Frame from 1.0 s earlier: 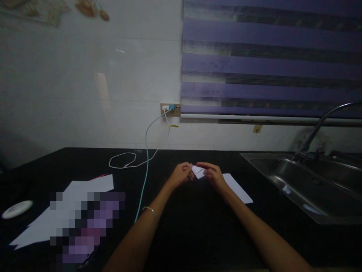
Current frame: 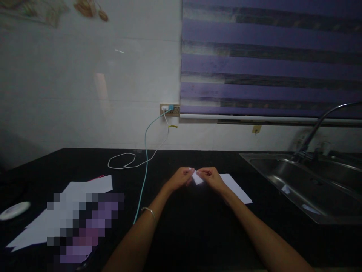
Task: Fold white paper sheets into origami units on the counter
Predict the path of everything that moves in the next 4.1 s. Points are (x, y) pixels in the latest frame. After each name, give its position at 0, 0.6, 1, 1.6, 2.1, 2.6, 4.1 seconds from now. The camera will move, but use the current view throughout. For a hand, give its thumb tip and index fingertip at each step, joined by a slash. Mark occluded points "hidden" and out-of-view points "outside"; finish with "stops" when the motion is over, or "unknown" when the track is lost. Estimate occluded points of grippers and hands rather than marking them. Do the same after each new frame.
folded white origami paper: (197, 178) (195, 176) (194, 174) (192, 171) (194, 177) (197, 183) (198, 178)
left hand: (195, 170)/(191, 181) (196, 173)/(190, 186) (196, 172)/(193, 182) (196, 170)/(196, 168) (193, 167)/(194, 171) (196, 174)/(191, 185) (196, 173)/(195, 181)
right hand: (198, 172)/(196, 176) (197, 172)/(193, 175) (196, 172)/(194, 170) (196, 171)/(196, 171) (197, 175)/(197, 173) (197, 172)/(197, 169) (198, 176)/(199, 181)

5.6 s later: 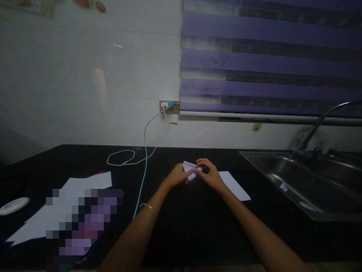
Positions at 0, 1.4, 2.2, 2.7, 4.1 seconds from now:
left hand: (195, 170)/(194, 174) (193, 166)/(191, 163) (191, 174)/(190, 168) (193, 172)/(192, 170) (194, 168)/(195, 167)

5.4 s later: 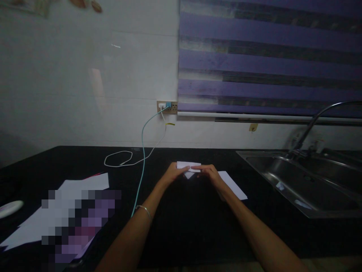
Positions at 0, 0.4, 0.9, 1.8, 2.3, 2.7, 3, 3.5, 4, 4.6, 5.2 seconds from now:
folded white origami paper: (189, 168) (190, 168) (191, 173) (192, 167) (192, 165) (190, 165) (189, 167) (191, 169) (190, 171) (192, 178) (190, 163)
left hand: (191, 167)/(189, 169) (191, 168)/(190, 168) (191, 170)/(191, 175) (186, 164)/(183, 173) (188, 164)/(189, 164) (189, 165)/(185, 161) (190, 168)/(190, 164) (191, 171)/(189, 167) (192, 172)/(190, 168) (193, 176)/(192, 174) (191, 163)/(189, 164)
right hand: (202, 170)/(193, 168) (199, 165)/(197, 160) (195, 170)/(196, 173) (199, 166)/(199, 170) (199, 165)/(195, 162) (200, 166)/(195, 163) (196, 168)/(194, 166) (195, 171)/(196, 163) (195, 170)/(197, 163) (194, 171)/(198, 162) (193, 169)/(192, 166)

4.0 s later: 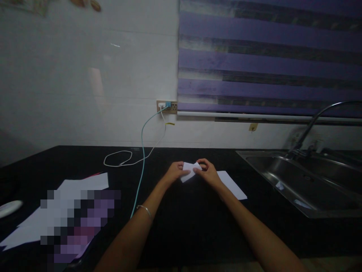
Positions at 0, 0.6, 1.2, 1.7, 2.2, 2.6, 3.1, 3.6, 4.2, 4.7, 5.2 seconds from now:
folded white origami paper: (190, 171) (192, 178) (190, 163) (191, 166) (191, 167) (191, 168) (190, 172) (191, 173) (189, 173) (191, 175) (191, 178)
left hand: (192, 172)/(190, 168) (193, 176)/(192, 174) (191, 163)/(189, 164) (187, 163)/(184, 161) (187, 164)/(185, 161) (186, 164)/(189, 165) (184, 168)/(187, 166) (187, 170)/(190, 166) (180, 162)/(187, 162) (190, 173)/(186, 185) (191, 174)/(187, 184)
right hand: (195, 169)/(197, 163) (194, 170)/(198, 162) (192, 169)/(192, 165) (196, 167)/(196, 164) (197, 167)/(195, 164) (198, 167)/(195, 165) (197, 168)/(193, 166) (195, 170)/(192, 168) (196, 171)/(192, 168) (196, 175)/(192, 165) (195, 170)/(192, 170)

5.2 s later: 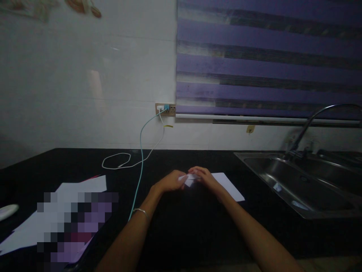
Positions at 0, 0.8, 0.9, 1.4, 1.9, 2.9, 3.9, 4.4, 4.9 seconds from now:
folded white origami paper: (189, 180) (190, 180) (190, 180) (187, 189) (191, 180) (192, 178) (192, 178) (192, 187) (190, 184)
left hand: (189, 176)/(185, 186) (186, 175)/(184, 192) (186, 175)/(184, 193) (189, 182)/(183, 192) (190, 177)/(189, 185) (187, 183)/(191, 181) unknown
right hand: (193, 172)/(190, 172) (196, 175)/(193, 180) (196, 174)/(195, 181) (193, 180)/(193, 187) (196, 176)/(195, 180) (194, 177)/(191, 175) (196, 170)/(195, 176) (193, 176)/(193, 179) (196, 170)/(193, 169)

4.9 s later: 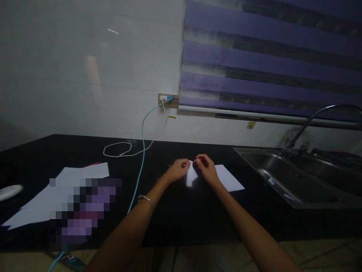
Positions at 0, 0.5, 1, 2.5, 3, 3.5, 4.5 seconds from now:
folded white origami paper: (191, 174) (190, 174) (197, 166) (189, 164) (191, 166) (192, 164) (190, 174)
left hand: (192, 163)/(189, 170) (191, 164)/(191, 170) (195, 169)/(192, 175) (188, 159)/(192, 166) (194, 170)/(193, 170) (193, 163)/(194, 166) unknown
right hand: (197, 160)/(195, 159) (193, 164)/(191, 164) (200, 158)/(200, 162) (191, 164)/(192, 166) (195, 164)/(194, 165) (197, 160)/(193, 163) (193, 168)/(194, 170)

